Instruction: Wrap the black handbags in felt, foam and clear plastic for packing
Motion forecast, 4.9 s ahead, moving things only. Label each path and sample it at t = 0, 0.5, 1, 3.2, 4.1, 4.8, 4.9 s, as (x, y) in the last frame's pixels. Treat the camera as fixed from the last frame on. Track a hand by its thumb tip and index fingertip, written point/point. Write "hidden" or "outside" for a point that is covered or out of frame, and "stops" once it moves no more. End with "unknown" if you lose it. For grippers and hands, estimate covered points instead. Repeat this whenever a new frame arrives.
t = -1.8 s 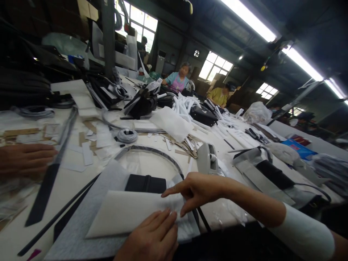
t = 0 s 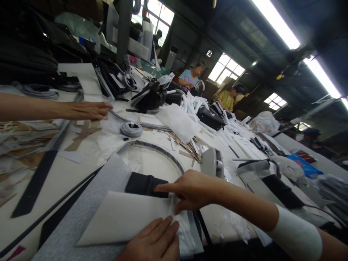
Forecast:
piece of clear tape: (172, 202) (170, 198) (170, 191) (171, 201) hidden hidden hidden
piece of clear tape: hidden hidden hidden (227, 190) (175, 212) (171, 197) (172, 194)
right hand: (177, 211)/(156, 189) (173, 211)/(169, 185) (171, 181)/(171, 173) (229, 194)/(225, 196) (179, 220)/(180, 215) (172, 199)/(176, 183) (173, 192)/(177, 179)

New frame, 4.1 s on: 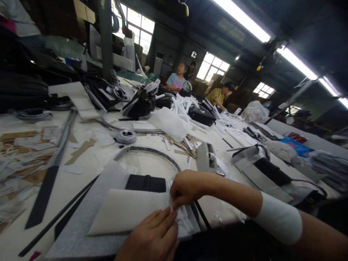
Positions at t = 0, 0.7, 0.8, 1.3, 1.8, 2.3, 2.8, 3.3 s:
black handbag wrapped in felt and foam: (136, 209) (136, 209) (136, 209) (136, 209) (141, 202) (167, 198) (167, 199) (164, 196)
piece of clear tape: (173, 203) (169, 192) (170, 189) (172, 188) hidden hidden hidden hidden
left hand: (176, 235)/(182, 225) (174, 232)/(178, 221) (175, 233)/(178, 222) (172, 240)/(183, 227) (170, 241)/(184, 218) (145, 236)/(161, 217) (141, 244)/(154, 221) (140, 237)/(154, 217)
right hand: (176, 208)/(178, 205) (170, 193)/(173, 178) (170, 187)/(173, 175) (172, 186)/(173, 179) (182, 230)/(178, 216) (212, 215)/(201, 205) (173, 231)/(165, 214) (167, 234)/(164, 210)

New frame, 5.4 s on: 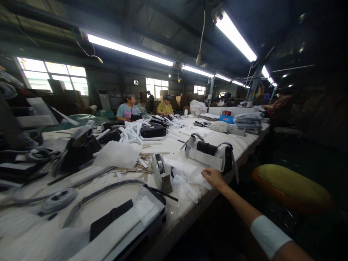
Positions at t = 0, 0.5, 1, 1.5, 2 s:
black handbag wrapped in felt and foam: (117, 228) (109, 228) (100, 228) (96, 228) (96, 225)
thin white wrapping strip: (188, 170) (189, 175) (166, 212) outside outside
right hand: (203, 172)/(202, 173) (203, 172)/(203, 163) (156, 241)/(158, 217) outside outside/(123, 228)

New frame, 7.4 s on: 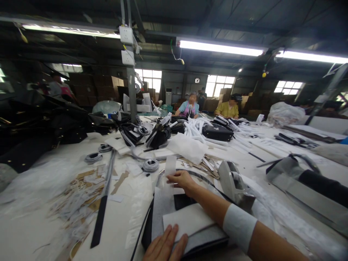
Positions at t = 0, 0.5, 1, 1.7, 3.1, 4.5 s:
thin white wrapping strip: (170, 178) (170, 199) (168, 219) (172, 226) (173, 255) outside
right hand: (165, 176)/(167, 179) (171, 204)/(171, 212) (178, 224)/(162, 222) (184, 241)/(170, 236) outside outside

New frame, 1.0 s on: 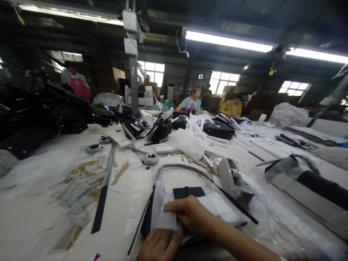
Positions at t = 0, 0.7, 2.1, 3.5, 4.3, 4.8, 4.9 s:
thin white wrapping strip: (167, 210) (171, 217) (170, 241) outside (172, 230) (169, 222) (170, 223)
left hand: (172, 241)/(182, 230) (171, 241)/(176, 229) (167, 252)/(176, 235) (165, 252)/(177, 235) (157, 258)/(170, 237) (169, 242)/(161, 217) (167, 246)/(163, 224)
right hand: (176, 215)/(161, 213) (182, 231)/(170, 226) outside outside (186, 238)/(173, 235) (179, 223)/(177, 228) (184, 227)/(177, 230)

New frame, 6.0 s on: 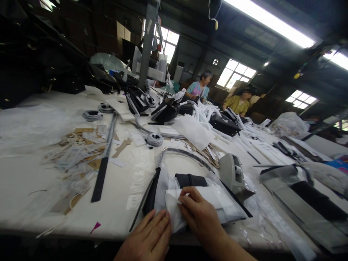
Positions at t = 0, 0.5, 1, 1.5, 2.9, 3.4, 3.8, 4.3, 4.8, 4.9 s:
thin white wrapping strip: (174, 209) (174, 204) (173, 200) (176, 200) (174, 198) stops
piece of clear tape: hidden hidden hidden hidden (255, 190) (253, 203) (246, 220) (172, 195) (168, 195) (169, 194)
left hand: (162, 236)/(172, 226) (171, 226)/(176, 209) (168, 218)/(178, 208) (169, 219)/(179, 208) unknown
right hand: (182, 204)/(179, 206) (180, 197)/(180, 201) (178, 193)/(179, 193) (186, 192)/(185, 186) (264, 199)/(253, 199) (255, 206)/(252, 209) (255, 229)/(248, 229) (177, 201)/(178, 199) (174, 198)/(175, 191) (172, 197)/(174, 187)

